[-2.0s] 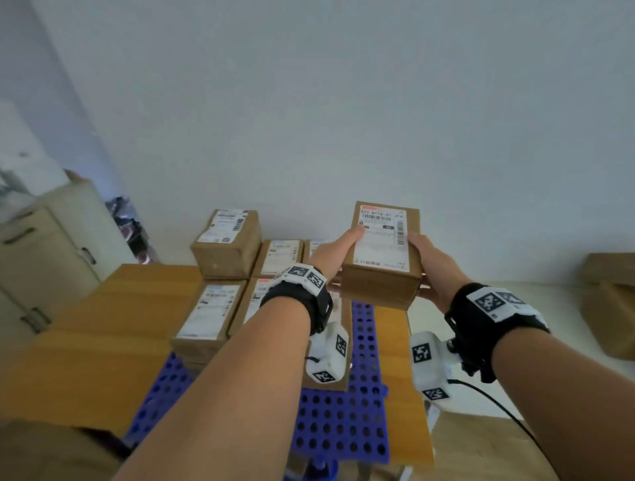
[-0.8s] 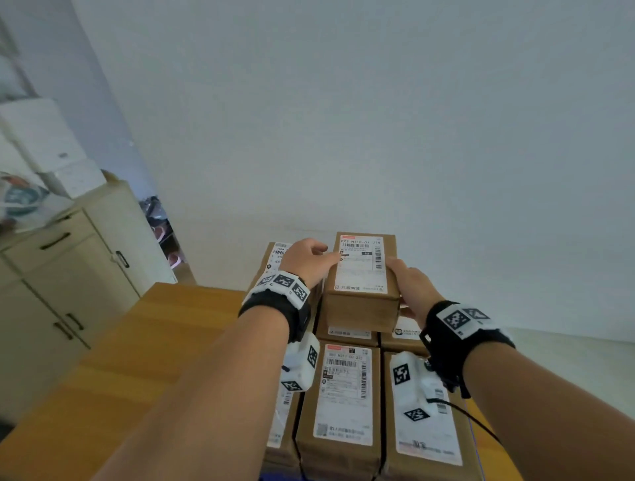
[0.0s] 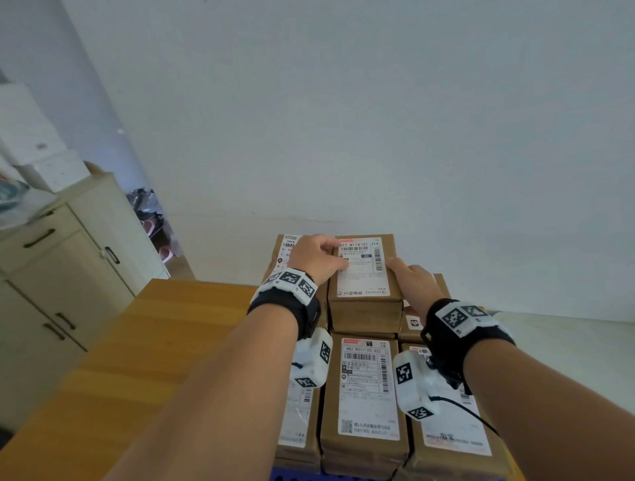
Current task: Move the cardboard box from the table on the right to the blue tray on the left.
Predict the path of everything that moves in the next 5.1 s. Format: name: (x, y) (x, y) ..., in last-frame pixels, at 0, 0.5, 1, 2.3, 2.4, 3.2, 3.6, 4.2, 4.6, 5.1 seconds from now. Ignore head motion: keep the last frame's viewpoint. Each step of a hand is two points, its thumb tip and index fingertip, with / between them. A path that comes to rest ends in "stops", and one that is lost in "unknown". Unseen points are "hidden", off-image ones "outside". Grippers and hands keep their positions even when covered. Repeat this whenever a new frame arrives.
left hand: (346, 261)/(339, 241) (348, 263)/(342, 243) (347, 261)/(346, 243) outside outside outside outside outside outside outside
right hand: (387, 258)/(383, 277) (387, 260)/(385, 280) (390, 261)/(402, 264) outside outside outside outside outside outside outside

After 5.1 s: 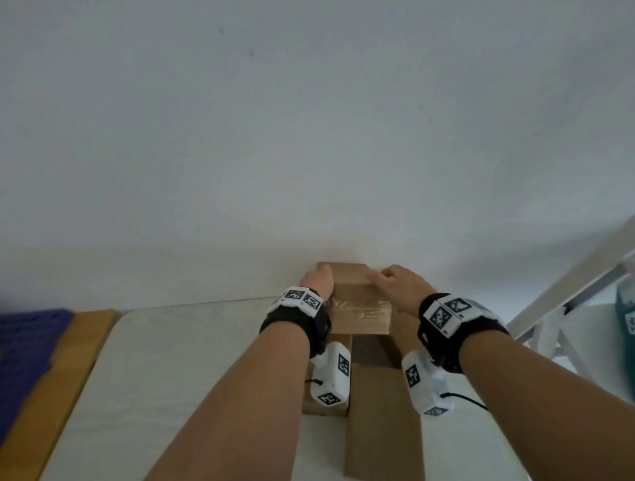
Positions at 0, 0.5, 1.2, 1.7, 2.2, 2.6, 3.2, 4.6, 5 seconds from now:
taped cardboard box with shipping label: (357, 298) (362, 307) (349, 281) (306, 303) (190, 357) outside outside outside outside
left hand: (325, 262)/(325, 286) (332, 267)/(339, 281) (306, 259)/(311, 272) (292, 287)/(284, 295) (167, 345)/(172, 351) outside outside outside outside
right hand: (362, 267)/(376, 281) (331, 281)/(367, 277) (363, 245)/(358, 270) (340, 310)/(347, 307) (165, 338)/(221, 333) outside outside outside outside

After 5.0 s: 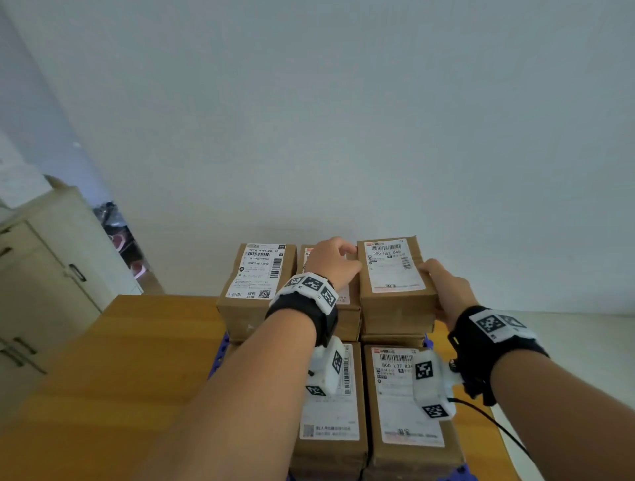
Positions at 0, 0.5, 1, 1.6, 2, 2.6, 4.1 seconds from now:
taped cardboard box with shipping label: (395, 283) (395, 287) (395, 291) (395, 290) (405, 301) (405, 301) hidden
left hand: (359, 261)/(356, 249) (365, 268)/(363, 249) (366, 269)/(360, 255) (362, 267)/(364, 257) (381, 272)/(388, 259) (532, 313)/(529, 300) outside
right hand: (418, 266)/(414, 283) (414, 272)/(409, 285) (411, 275)/(409, 289) (418, 265)/(416, 288) (439, 287)/(440, 280) (577, 336)/(566, 333) outside

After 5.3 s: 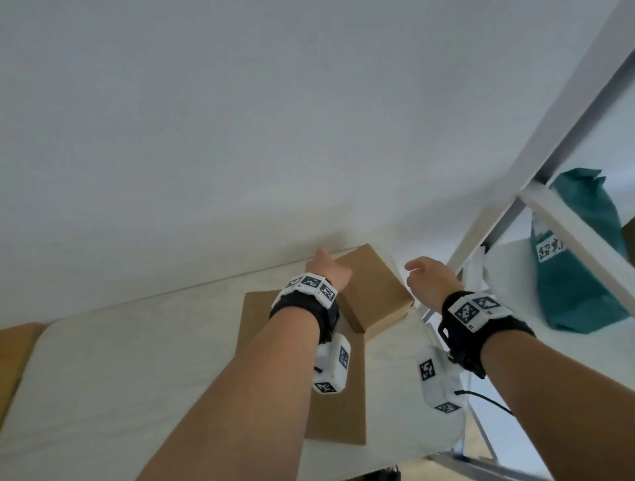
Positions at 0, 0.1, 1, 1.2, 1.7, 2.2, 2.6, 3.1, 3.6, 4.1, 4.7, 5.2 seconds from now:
cardboard box with shipping label: (373, 289) (373, 289) (364, 280) (367, 266) (334, 250) (292, 224) (250, 249) (264, 397) outside outside hidden hidden
left hand: (345, 272)/(324, 257) (346, 277)/(318, 258) (339, 258)/(338, 278) (322, 251)/(325, 262) (313, 260)/(310, 247) (273, 232)/(269, 243) (213, 235)/(215, 234) (241, 319)/(244, 323) outside outside unknown
right hand: (413, 277)/(403, 270) (411, 286)/(404, 272) (378, 272)/(381, 274) (381, 239)/(382, 250) (346, 202)/(348, 214) (320, 176)/(322, 214) (283, 227)/(328, 219) (247, 324)/(272, 335) outside outside unknown

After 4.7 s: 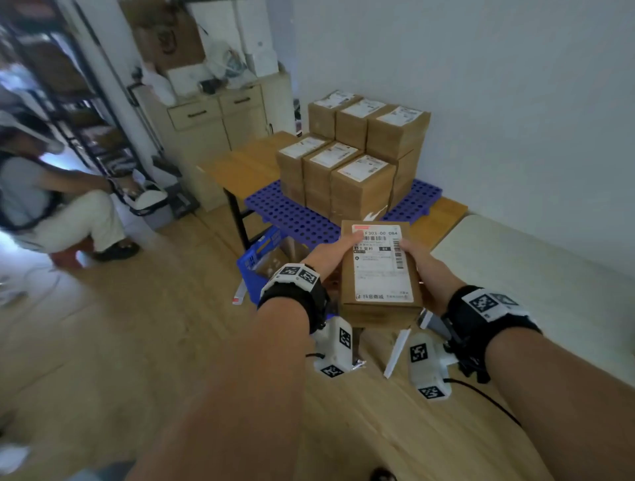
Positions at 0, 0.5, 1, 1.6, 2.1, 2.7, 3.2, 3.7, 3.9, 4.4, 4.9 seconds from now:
cardboard box with shipping label: (379, 273) (322, 214) (288, 160) (288, 126) (301, 126) (302, 130) (297, 126) (289, 122) stops
left hand: (370, 233)/(364, 257) (311, 176)/(314, 199) (275, 141)/(279, 160) (281, 110)/(290, 123) (300, 107)/(304, 126) (303, 116)/(301, 129) (300, 109)/(299, 122) (298, 100)/(305, 103) (302, 106)/(308, 109) (335, 149)/(337, 151) (424, 213)/(428, 217)
right hand: (396, 242)/(383, 259) (336, 186)/(331, 206) (298, 128)/(301, 158) (300, 106)/(310, 133) (317, 110)/(319, 133) (321, 116)/(322, 134) (319, 111)/(318, 129) (318, 117)/(323, 129) (316, 124)/(321, 135) (344, 153)/(346, 163) (445, 228)/(448, 240)

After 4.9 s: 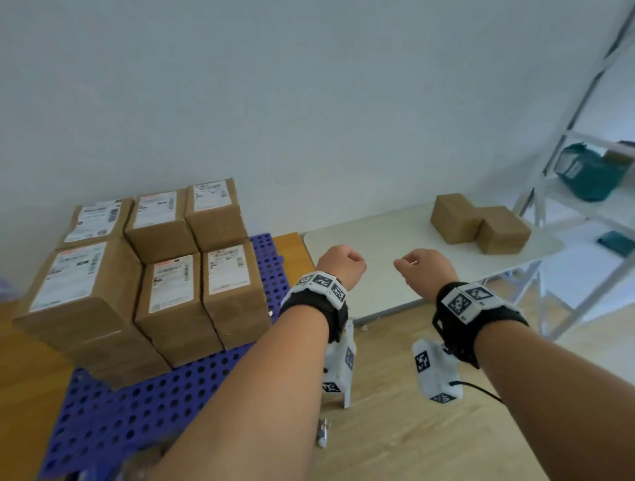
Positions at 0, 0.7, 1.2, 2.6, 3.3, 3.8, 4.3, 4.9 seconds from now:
cardboard box with shipping label: (455, 217) (455, 217) (455, 217) (450, 221) (438, 220) (436, 222) (429, 216) (426, 202)
left hand: (364, 261)/(364, 262) (452, 235)/(449, 233) (444, 205)/(444, 206) (452, 209)/(439, 218) (434, 208)/(425, 219) (435, 203)/(415, 211) (432, 201)/(427, 214) (420, 184)/(423, 193)
right hand: (397, 259)/(399, 266) (486, 234)/(482, 242) (482, 211)/(479, 216) (471, 209)/(455, 198) (457, 215)/(445, 190) (447, 219)/(440, 189) (441, 199)/(445, 196) (440, 180)/(436, 196)

